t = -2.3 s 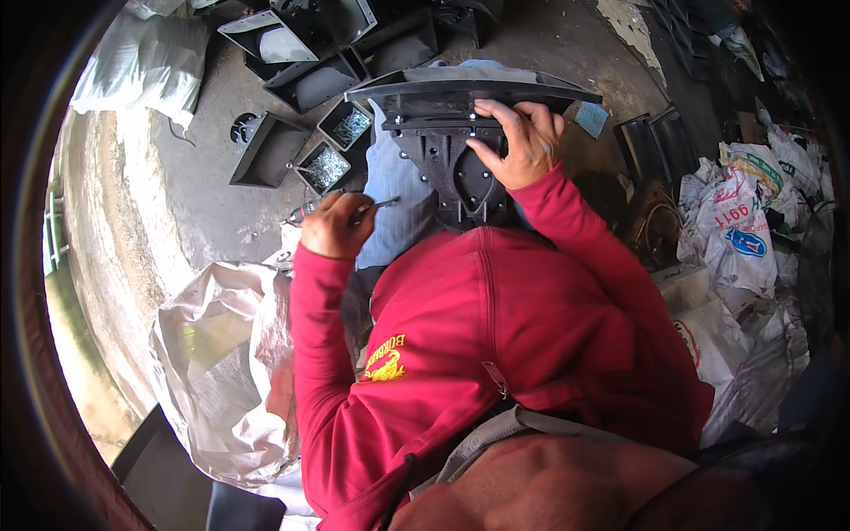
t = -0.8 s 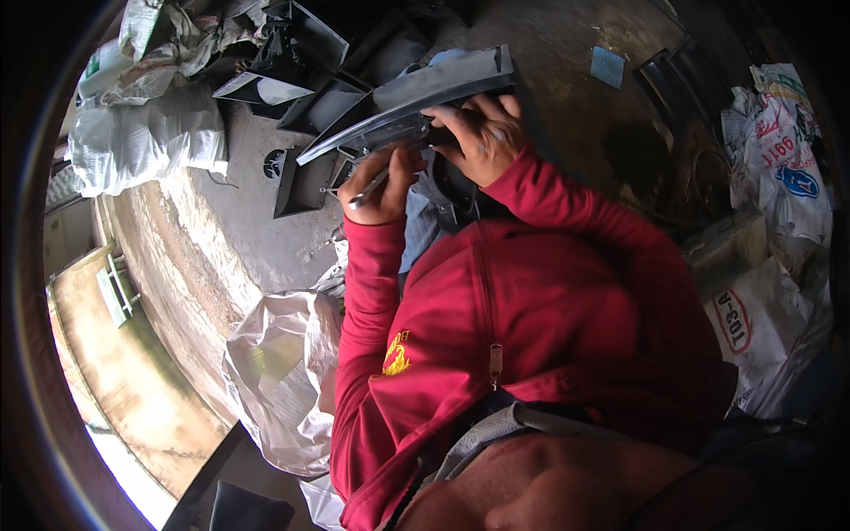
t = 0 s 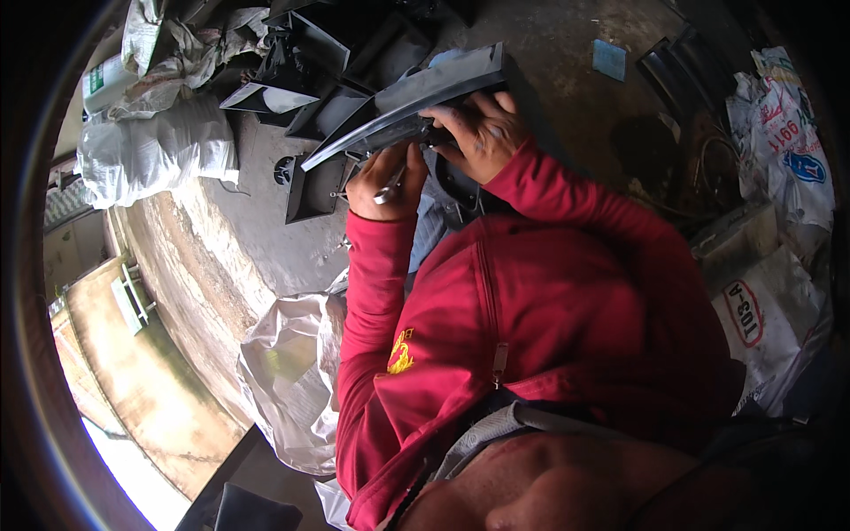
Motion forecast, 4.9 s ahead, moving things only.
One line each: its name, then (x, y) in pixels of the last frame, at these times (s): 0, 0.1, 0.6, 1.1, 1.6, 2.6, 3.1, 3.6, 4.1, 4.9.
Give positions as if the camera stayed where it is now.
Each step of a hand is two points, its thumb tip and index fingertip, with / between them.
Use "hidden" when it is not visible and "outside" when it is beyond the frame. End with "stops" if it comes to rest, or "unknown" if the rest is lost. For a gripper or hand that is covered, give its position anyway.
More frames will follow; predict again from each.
small metal wrench: (394, 179) (422, 166) (426, 156) (401, 181) (368, 179) (370, 181) (393, 174) (404, 183) (364, 181) (355, 185)
left hand: (416, 150)/(408, 140) (431, 146)/(421, 140) (428, 136)/(423, 135) (420, 145)/(417, 132) (384, 150)/(397, 143) (383, 158)/(396, 149) (421, 149)/(417, 134) (424, 148)/(415, 138) (379, 151)/(396, 144) (372, 157)/(386, 151)

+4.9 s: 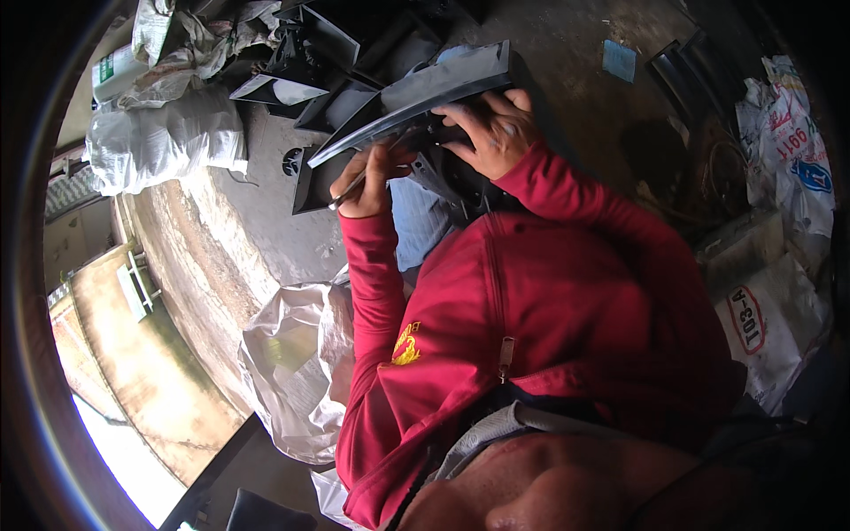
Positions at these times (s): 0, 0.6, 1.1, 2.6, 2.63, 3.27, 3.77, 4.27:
small metal wrench: (361, 178) (385, 183) (390, 180) (370, 188) (368, 187) (382, 173) (392, 182) (378, 184)
left hand: (379, 151)/(394, 145) (413, 152)/(417, 147) (416, 154)/(415, 143) (392, 155)/(395, 148) (386, 154)/(393, 147) (413, 139)/(405, 134) (417, 143)/(416, 141) (390, 151)/(416, 148)
right hand: (450, 143)/(435, 108) (451, 144)/(435, 113) (453, 146)/(435, 112) (435, 145)/(426, 131) (433, 144)/(427, 131) (431, 141)/(420, 124) (446, 137)/(426, 121) (446, 149)/(446, 135)

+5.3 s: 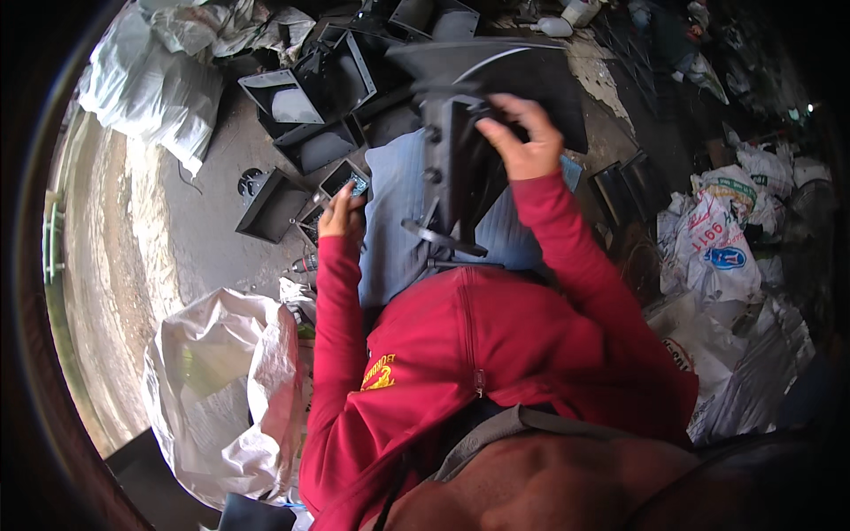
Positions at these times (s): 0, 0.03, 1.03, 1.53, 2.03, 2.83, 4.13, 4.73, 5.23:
black plastic speaker horn: (467, 133) (483, 115) (451, 178) (451, 178) (464, 180) (444, 178) (442, 164) stops
small metal wrench: (323, 200) (339, 190) (363, 141) (372, 150) (337, 172) (301, 197) (439, 182) (418, 201) (418, 201)
left hand: (339, 190)/(351, 183) (354, 181)/(366, 176) (388, 159)/(388, 137) (403, 171)/(394, 133) (330, 224)/(327, 227) (316, 194)/(318, 195) (438, 186)/(441, 164) (428, 191)/(432, 172) (439, 199)/(434, 172)
right hand: (481, 128)/(488, 106) (509, 112)/(518, 90) (459, 183)/(463, 156) (464, 190)/(465, 167) (471, 196)/(477, 171) (459, 192)/(461, 170) (450, 193)/(454, 168) stops

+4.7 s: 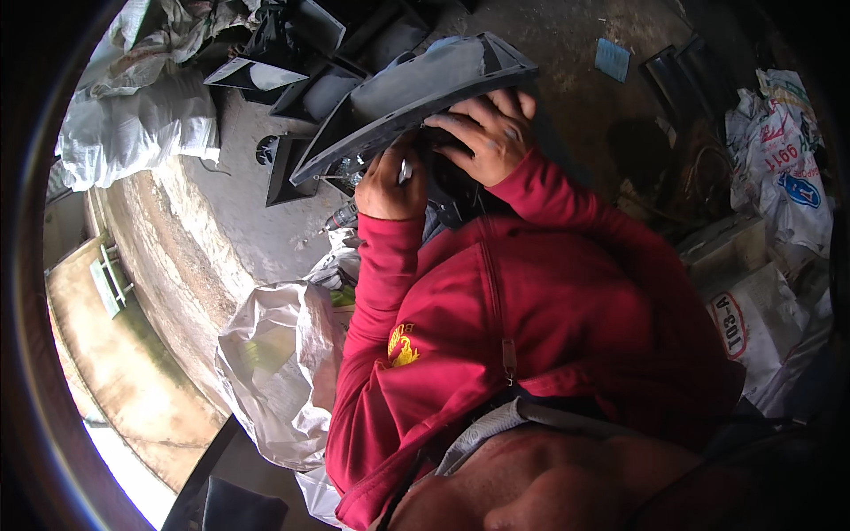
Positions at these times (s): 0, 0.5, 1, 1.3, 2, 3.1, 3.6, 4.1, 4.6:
small metal wrench: (402, 170) (403, 169) (421, 174) (424, 177) (421, 171) (356, 206) (346, 188) (393, 190) (390, 180)
left hand: (412, 154)/(409, 131) (427, 160)/(415, 128) (431, 160)/(413, 125) (427, 160)/(411, 128) (426, 167)/(414, 128) (395, 177)/(390, 160) (382, 159)/(370, 155) (417, 149)/(407, 143) (414, 144)/(408, 140)

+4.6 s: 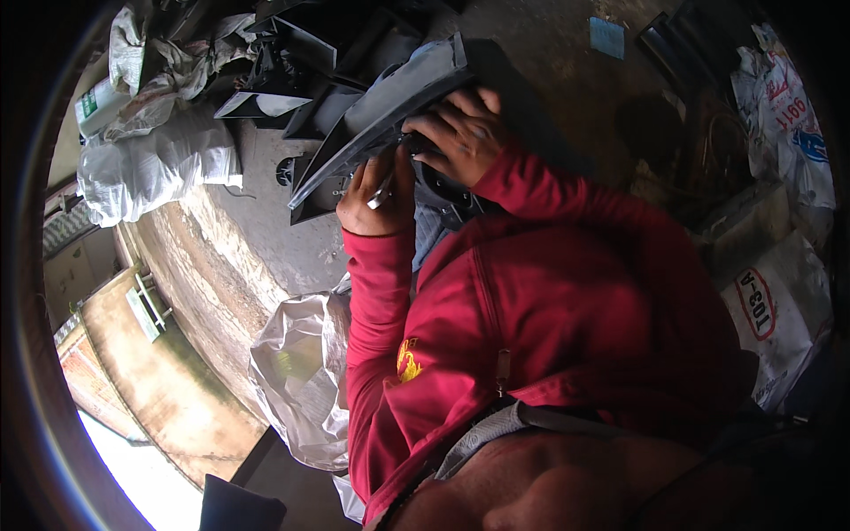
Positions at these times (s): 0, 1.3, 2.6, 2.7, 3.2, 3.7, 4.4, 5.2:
small metal wrench: (382, 190) (350, 203) (344, 201) (339, 203) (411, 182) (351, 208) (332, 207) (341, 202)
left hand: (400, 153)/(393, 151) (371, 165)/(372, 159) (344, 176)/(367, 159) (340, 178)/(363, 158) (415, 154)/(416, 142) (374, 169)/(375, 159) (337, 177)/(358, 164) (344, 181)/(364, 172)

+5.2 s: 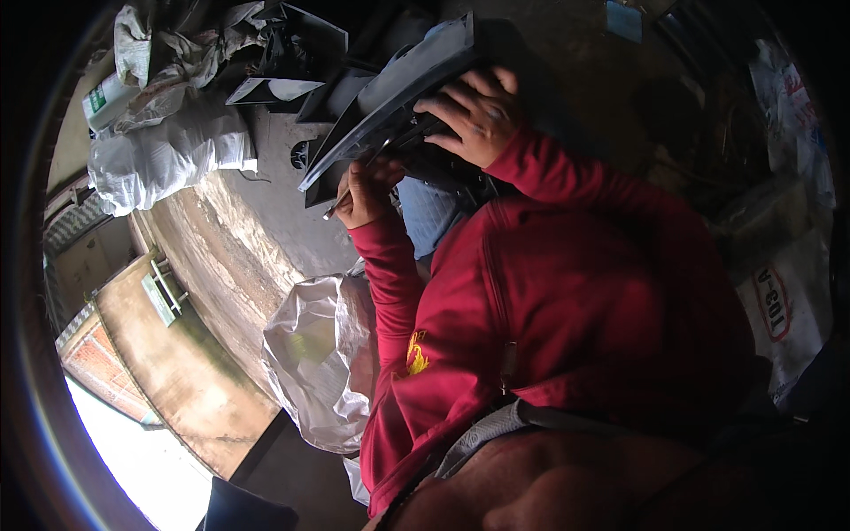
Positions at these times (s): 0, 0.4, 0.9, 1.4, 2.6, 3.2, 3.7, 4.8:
black plastic speaker horn: (404, 109) (403, 113) (408, 115) (414, 115) (423, 129) (423, 122) (420, 122) (416, 125)
small metal wrench: (353, 186) (401, 180) (367, 189) (370, 176) (389, 179) (373, 185) (377, 163) (391, 176)
left hand: (356, 164)/(377, 155) (415, 140)/(405, 133) (385, 156)/(389, 145) (384, 151)/(399, 145) (397, 161)/(400, 154) (373, 166)/(384, 152) (385, 145)/(396, 137) (403, 155)/(399, 144)
right hand: (435, 138)/(421, 108) (435, 139)/(420, 108) (441, 141)/(423, 111) (442, 136)/(424, 109) (446, 139)/(433, 113) (445, 133)/(439, 106) (443, 135)/(440, 108) (441, 134)/(432, 113)

